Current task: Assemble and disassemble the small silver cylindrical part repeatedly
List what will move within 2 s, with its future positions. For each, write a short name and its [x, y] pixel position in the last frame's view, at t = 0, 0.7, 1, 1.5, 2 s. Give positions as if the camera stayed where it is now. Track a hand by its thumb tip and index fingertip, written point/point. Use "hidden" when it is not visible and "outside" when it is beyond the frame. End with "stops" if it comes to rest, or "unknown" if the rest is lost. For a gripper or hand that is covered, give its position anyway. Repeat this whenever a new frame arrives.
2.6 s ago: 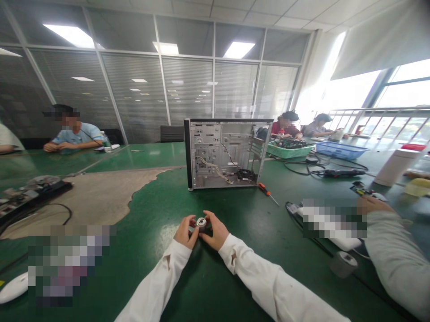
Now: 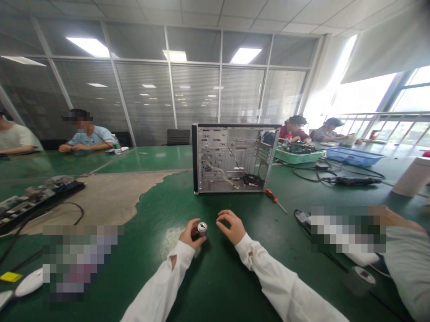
small silver cylindrical part: [202, 230] [202, 230] [202, 230] [202, 231] [215, 247]
left hand: [203, 238]/[199, 221] [193, 237]/[197, 223] [194, 236]/[197, 224] [194, 236]/[197, 222] [199, 247]/[208, 230]
right hand: [218, 224]/[216, 223] [240, 219]/[238, 215] [238, 222]/[236, 217] [235, 228]/[230, 222] [215, 257]/[212, 237]

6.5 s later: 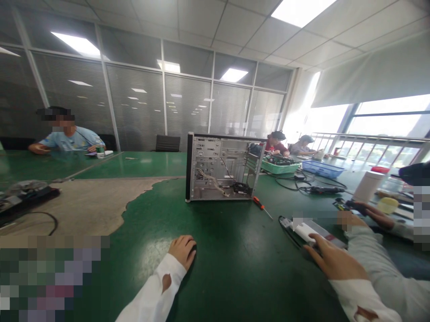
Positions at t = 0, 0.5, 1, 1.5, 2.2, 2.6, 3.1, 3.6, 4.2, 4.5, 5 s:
small silver cylindrical part: hidden [197, 236] [195, 237] [196, 237] [198, 237] [201, 238] [200, 236] [195, 238] [197, 241] [200, 238] [206, 229]
left hand: [192, 251]/[196, 246] [182, 252]/[189, 236] [197, 247]/[195, 227] [197, 244]/[197, 232] [198, 245]/[200, 235] [199, 246]/[204, 238] [198, 244]/[201, 237] [191, 234]/[185, 231] [195, 232]/[191, 236] [194, 232]/[192, 236] [196, 238]/[194, 229]
right hand: [305, 245]/[306, 238] [197, 241]/[194, 225] [213, 230]/[212, 223] [210, 237]/[207, 229] [211, 239]/[207, 230] [211, 239]/[206, 231] [209, 252]/[201, 231] [208, 251]/[202, 230] [205, 252]/[198, 240] [207, 246]/[203, 231] [211, 231]/[212, 224]

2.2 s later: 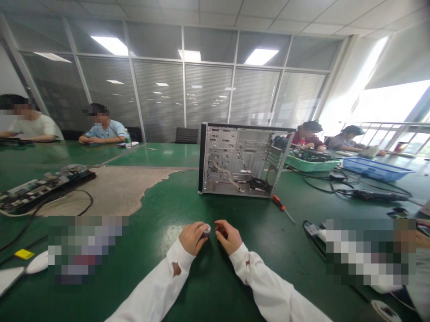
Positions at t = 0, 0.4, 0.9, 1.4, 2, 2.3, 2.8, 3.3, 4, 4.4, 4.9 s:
small silver cylindrical part: [206, 230] [209, 231] [207, 229] [203, 230] [204, 233] [207, 231] [214, 223] [210, 230] [211, 234] [204, 228] [208, 230]
left hand: [205, 238]/[208, 227] [205, 238]/[211, 231] [205, 237]/[208, 230] [199, 226]/[194, 222] [203, 225]/[199, 228] [202, 224]/[200, 227] [203, 231]/[203, 221] [213, 243]/[204, 224] [208, 237]/[207, 230] [199, 224]/[206, 232] [205, 231]/[203, 227]
right hand: [219, 233]/[215, 224] [219, 234]/[214, 225] [216, 246]/[209, 224] [215, 245]/[210, 224] [210, 247]/[203, 233] [213, 240]/[209, 225] [219, 226]/[221, 218] [217, 227]/[216, 225] [213, 237]/[214, 223] [211, 241]/[215, 222] [212, 237]/[213, 223]

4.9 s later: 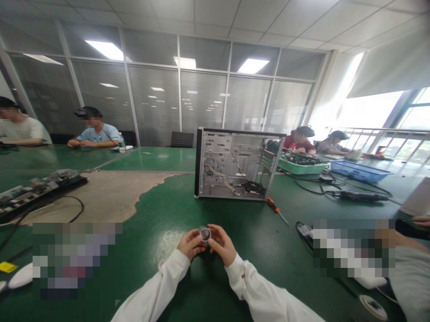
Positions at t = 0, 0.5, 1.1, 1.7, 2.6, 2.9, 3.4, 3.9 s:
small silver cylindrical part: [205, 234] [206, 236] [208, 232] [213, 227] [211, 229] [209, 234] [207, 235] [204, 237]
left hand: [202, 235]/[200, 232] [203, 235]/[203, 234] [197, 225]/[201, 235] [195, 227]/[204, 231] [202, 234]/[203, 230] [203, 236]/[203, 230] [202, 238]/[202, 230] [201, 235]/[202, 232]
right hand: [209, 241]/[210, 227] [211, 238]/[209, 227] [215, 235]/[212, 229] [221, 228]/[212, 228] [216, 232]/[215, 227] [211, 240]/[215, 228] [208, 245]/[213, 230] [216, 231]/[215, 225]

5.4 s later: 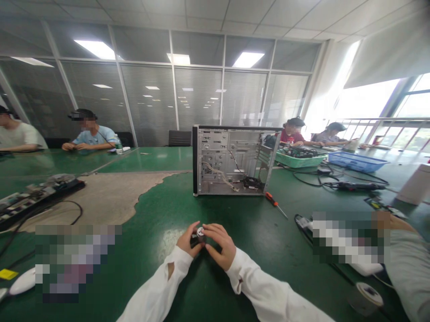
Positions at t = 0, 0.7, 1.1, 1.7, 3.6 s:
small silver cylindrical part: [200, 234] [200, 233] [190, 228] [191, 230] [384, 317]
left hand: [202, 245]/[200, 223] [201, 243]/[200, 224] [192, 236]/[189, 220] [182, 238]/[188, 221] [199, 250]/[208, 236]
right hand: [209, 247]/[201, 232] [214, 239]/[207, 224] [223, 242]/[215, 235] [234, 234]/[226, 230] outside/[400, 307]

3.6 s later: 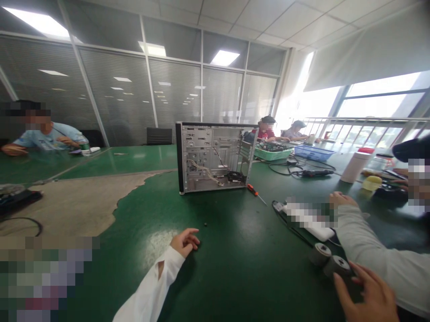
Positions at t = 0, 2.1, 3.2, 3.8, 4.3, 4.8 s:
small silver cylindrical part: [337, 269] [334, 267] [322, 277] [190, 233] [187, 231] [187, 230]
left hand: [190, 248]/[198, 233] [190, 245]/[196, 231] [190, 245]/[196, 231] [175, 235]/[175, 221] [187, 235]/[184, 220] [189, 235]/[190, 224]
right hand: [334, 275]/[347, 260] [341, 255]/[335, 253] [325, 285]/[323, 266] [192, 240]/[186, 226] [211, 221]/[210, 215] [206, 224]/[204, 220]

